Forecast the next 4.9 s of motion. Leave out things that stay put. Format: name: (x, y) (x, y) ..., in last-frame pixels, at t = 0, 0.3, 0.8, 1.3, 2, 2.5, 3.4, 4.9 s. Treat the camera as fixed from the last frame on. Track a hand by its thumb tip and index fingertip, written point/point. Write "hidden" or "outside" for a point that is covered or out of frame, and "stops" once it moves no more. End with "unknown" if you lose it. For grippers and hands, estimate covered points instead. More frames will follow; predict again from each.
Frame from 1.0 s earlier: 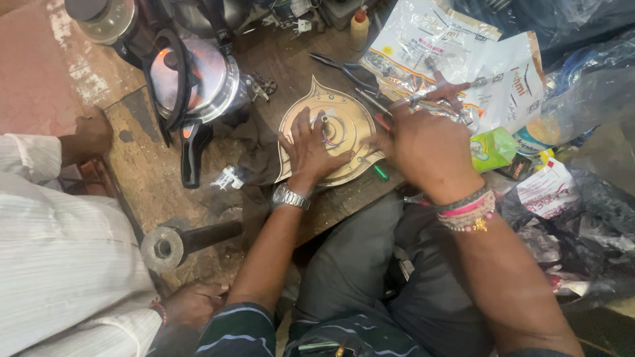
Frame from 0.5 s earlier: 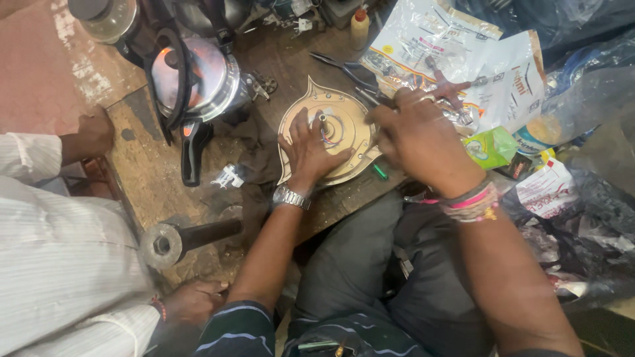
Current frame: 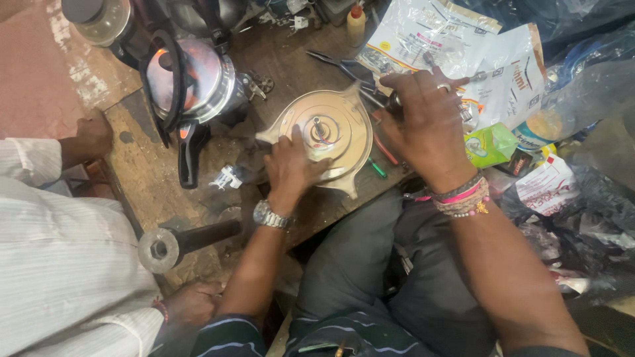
dark-handled screwdriver: (393, 103) (395, 108) (385, 112) (384, 118) (387, 117) (383, 118) stops
left hand: (331, 164)/(296, 125) (336, 165)/(311, 115) (342, 163)/(317, 120) (342, 164)/(318, 114) stops
right hand: (379, 114)/(387, 81) (380, 113)/(387, 81) (375, 116)/(376, 91) (375, 118)/(391, 98) (371, 130)/(381, 94) (373, 117)/(390, 100) (377, 119)/(381, 102) (380, 121)/(383, 104)

